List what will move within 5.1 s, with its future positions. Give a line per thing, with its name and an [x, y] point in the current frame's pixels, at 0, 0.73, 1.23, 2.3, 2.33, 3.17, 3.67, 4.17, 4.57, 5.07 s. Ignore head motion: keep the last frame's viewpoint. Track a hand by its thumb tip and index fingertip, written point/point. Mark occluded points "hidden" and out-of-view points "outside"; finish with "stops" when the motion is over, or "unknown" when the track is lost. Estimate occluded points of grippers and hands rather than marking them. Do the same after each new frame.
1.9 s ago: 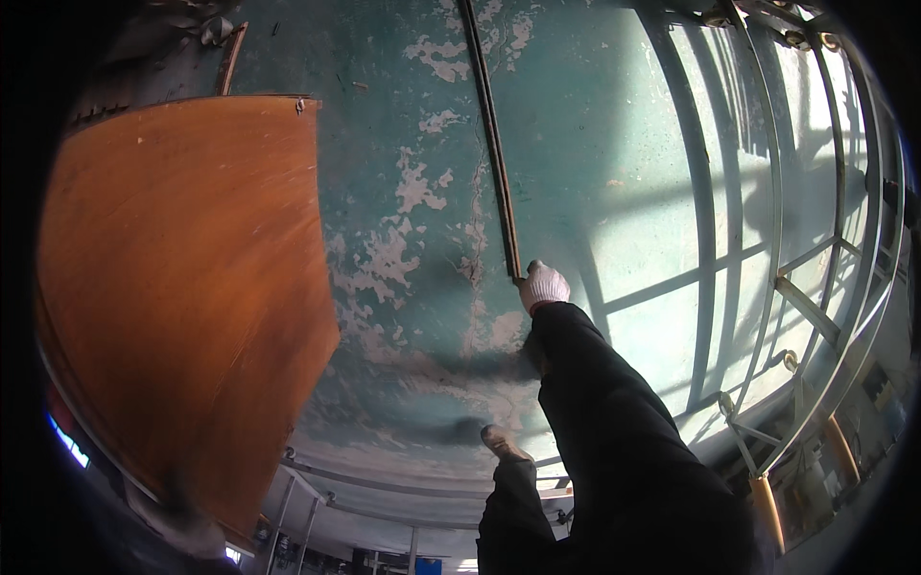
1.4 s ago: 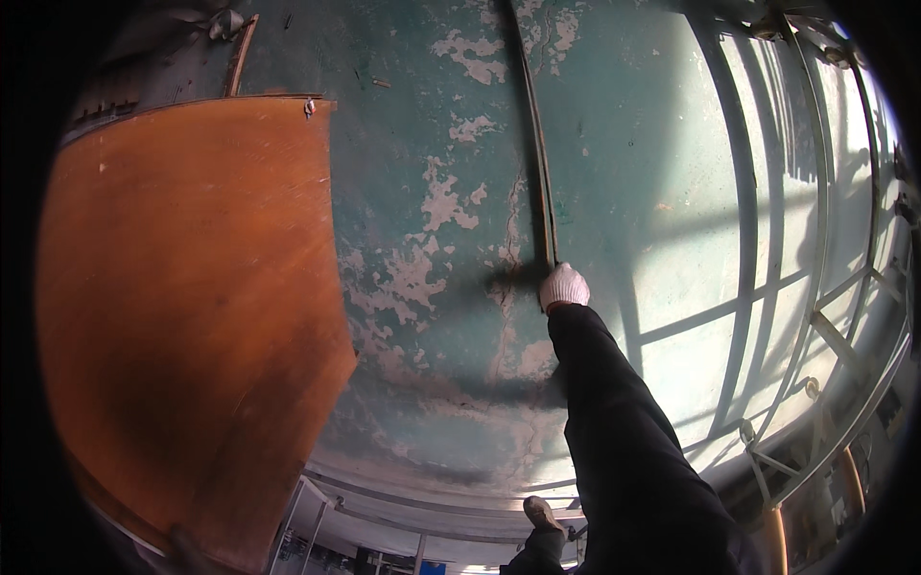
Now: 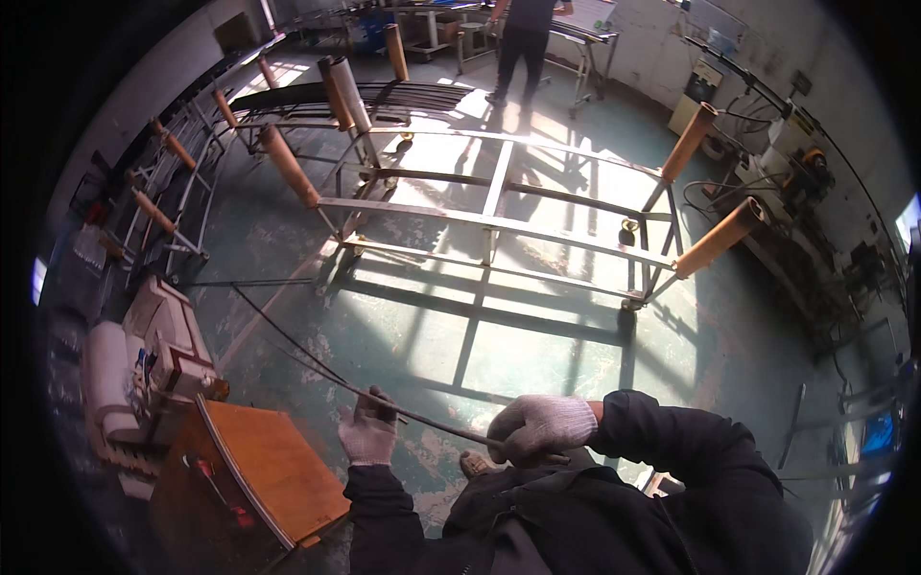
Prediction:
long thin metal rod: [353, 388] [722, 310] [781, 275] [833, 220] [832, 220] [828, 232] [826, 233] [831, 223] [845, 207] [844, 214]
left hand: [343, 402]/[369, 390] [701, 220]/[707, 219] [808, 201]/[807, 208] [813, 179]/[813, 184] [811, 176]/[811, 181] [814, 185]/[815, 190] [815, 186]/[817, 191] [821, 201]/[822, 207] [822, 209]/[821, 213] [819, 212]/[818, 216]
right hand: [506, 458]/[502, 460] [802, 343]/[803, 338] [850, 340]/[851, 342] [849, 227]/[848, 227] stops

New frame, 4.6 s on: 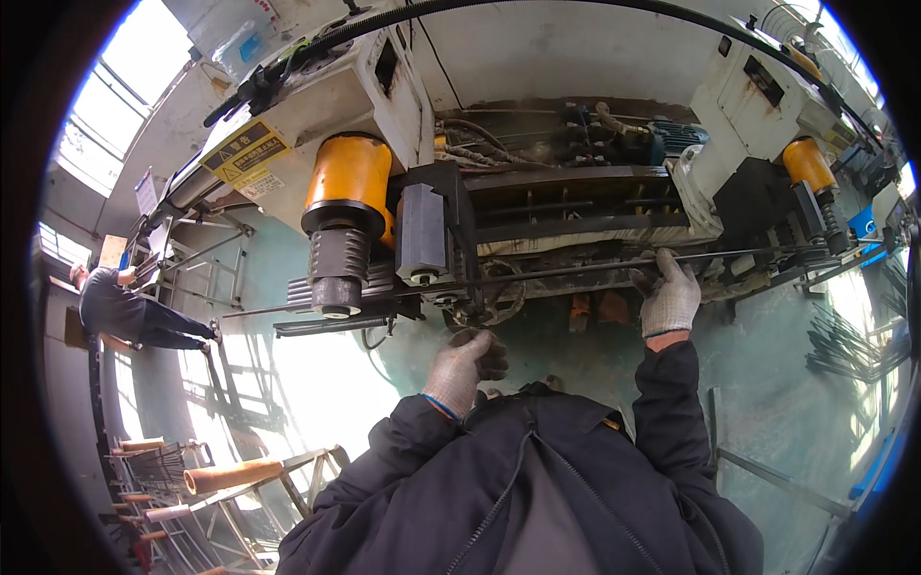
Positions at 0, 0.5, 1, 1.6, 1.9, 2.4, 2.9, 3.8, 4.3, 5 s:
long thin metal rod: [573, 270] [589, 268] [599, 265] [655, 277] [656, 272] [645, 256] [626, 255] [634, 254] [659, 245] [653, 244]
left hand: [484, 332]/[492, 338] [484, 337]/[491, 343] [461, 345]/[468, 350] [479, 362]/[479, 366] [499, 360]/[498, 365] [469, 404]/[463, 404] [463, 404]/[462, 403] [119, 289]/[123, 278] unknown
right hand: [665, 252]/[667, 250] [656, 255]/[655, 253] [652, 257]/[646, 258] [635, 270]/[629, 269] [636, 264]/[629, 261] [641, 246]/[635, 246] [651, 248]/[640, 248] [649, 245]/[635, 247] [632, 237]/[624, 238] [644, 239]/[634, 239]

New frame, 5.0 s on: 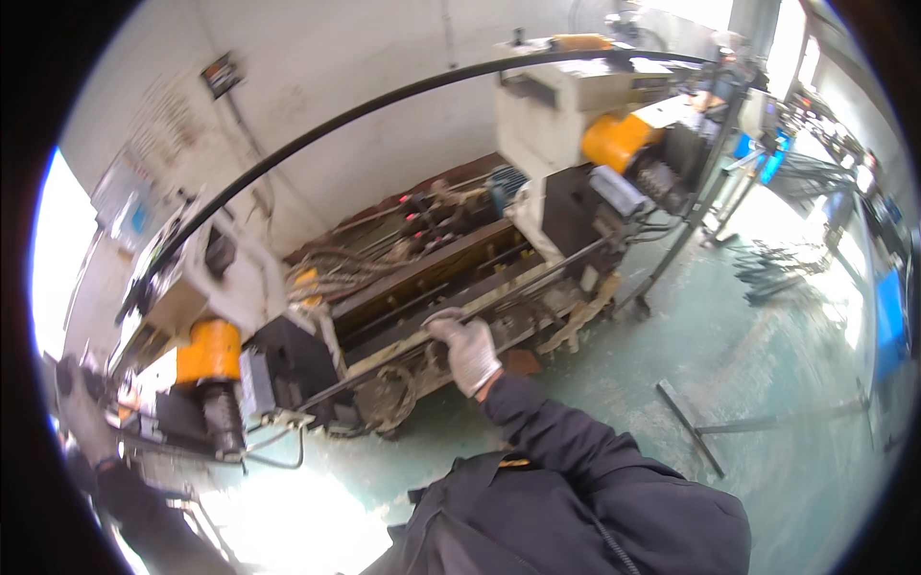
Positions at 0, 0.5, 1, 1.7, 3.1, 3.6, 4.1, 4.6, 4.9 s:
long thin metal rod: [453, 319] [411, 348] [399, 357] [355, 415] [227, 467] outside hidden hidden hidden
green tape measure: hidden [135, 286] [135, 286] [135, 286] [122, 210] [180, 554] outside hidden hidden
left hand: [77, 370]/[75, 358] [72, 351]/[77, 355] [75, 353]/[79, 353] [91, 402]/[95, 398] unknown
right hand: [438, 321]/[429, 325] [446, 317]/[439, 321] [452, 319]/[443, 319] [483, 340]/[473, 342] [114, 153]/[110, 157] unknown

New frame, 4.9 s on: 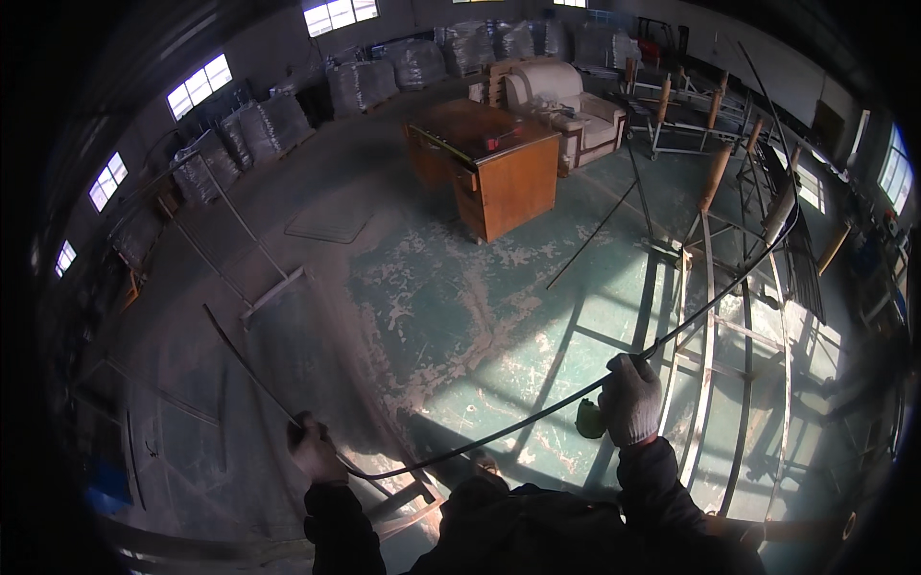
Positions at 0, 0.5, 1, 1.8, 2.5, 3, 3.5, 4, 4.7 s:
long thin metal rod: [578, 395] [484, 240] [443, 180] [425, 152] [442, 151] [435, 127] [424, 99] stops
green tape measure: [590, 418] [539, 265] [484, 199] [443, 167] [432, 145] [426, 132] [427, 106] [422, 109] [419, 105]
left hand: [308, 416]/[312, 417] [304, 253]/[302, 248] [316, 194]/[313, 191] [367, 133]/[369, 130] [416, 119]/[420, 116] [421, 112]/[423, 116] [425, 99]/[431, 102] [419, 108]/[426, 104] [419, 113]/[421, 114]
right hand: [625, 356]/[614, 366] [556, 226]/[555, 235] [495, 168]/[489, 178] [460, 150]/[457, 157] [451, 155]/[447, 164] [443, 128]/[439, 128] [430, 95]/[430, 98] [422, 101]/[423, 105] [442, 111]/[443, 116]

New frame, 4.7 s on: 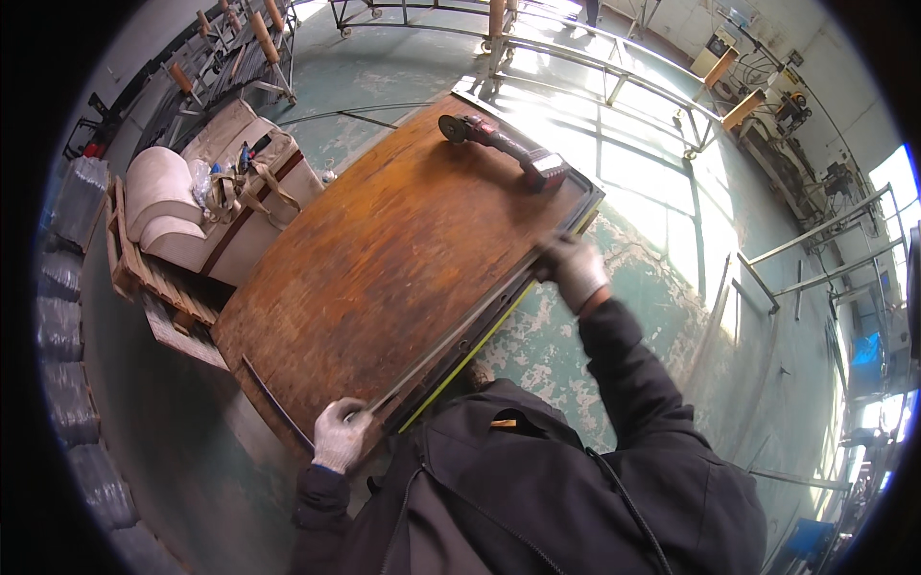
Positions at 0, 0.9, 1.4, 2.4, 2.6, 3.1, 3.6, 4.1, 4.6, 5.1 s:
long thin metal rod: [472, 332] [480, 333] [478, 332] [477, 331] [477, 332] [479, 331] [471, 336] [497, 342] [509, 335] [509, 335]
green tape measure: [348, 418] [353, 446] [349, 447] [346, 438] [348, 438] [348, 439] [322, 456] [318, 479] [315, 486] [312, 488]
left hand: [365, 417]/[362, 413] [363, 434]/[363, 438] [358, 436]/[356, 440] [355, 427]/[351, 431] [357, 427]/[353, 431] [360, 426]/[356, 431] [334, 447]/[330, 453] [328, 470]/[325, 475] [322, 474]/[318, 478] [320, 478]/[317, 481]
right hand: [542, 240]/[536, 248] [501, 301]/[511, 311] [504, 301]/[510, 311] [507, 297]/[515, 308] [506, 298]/[515, 308] [509, 296]/[518, 308] [516, 290]/[516, 297] [540, 278]/[540, 282] [548, 269]/[546, 274] [546, 270]/[545, 275]

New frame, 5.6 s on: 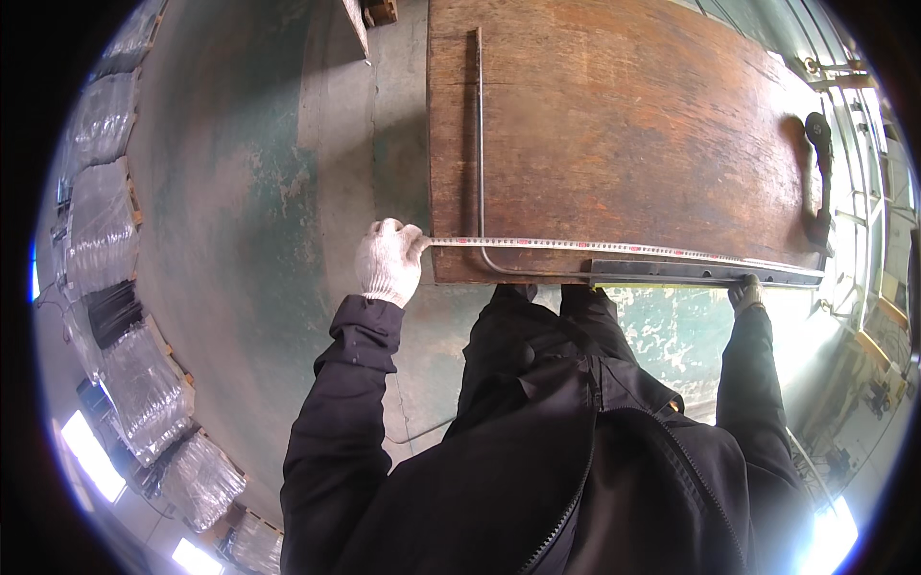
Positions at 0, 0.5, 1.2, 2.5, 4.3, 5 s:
long thin metal rod: [682, 277] [681, 279] [679, 277] [758, 280] hidden hidden
right hand: [748, 272]/[744, 275] [747, 272]/[744, 276] [742, 271]/[737, 272] [761, 328]/[747, 332] [794, 422]/[791, 425] [872, 418]/[872, 418]

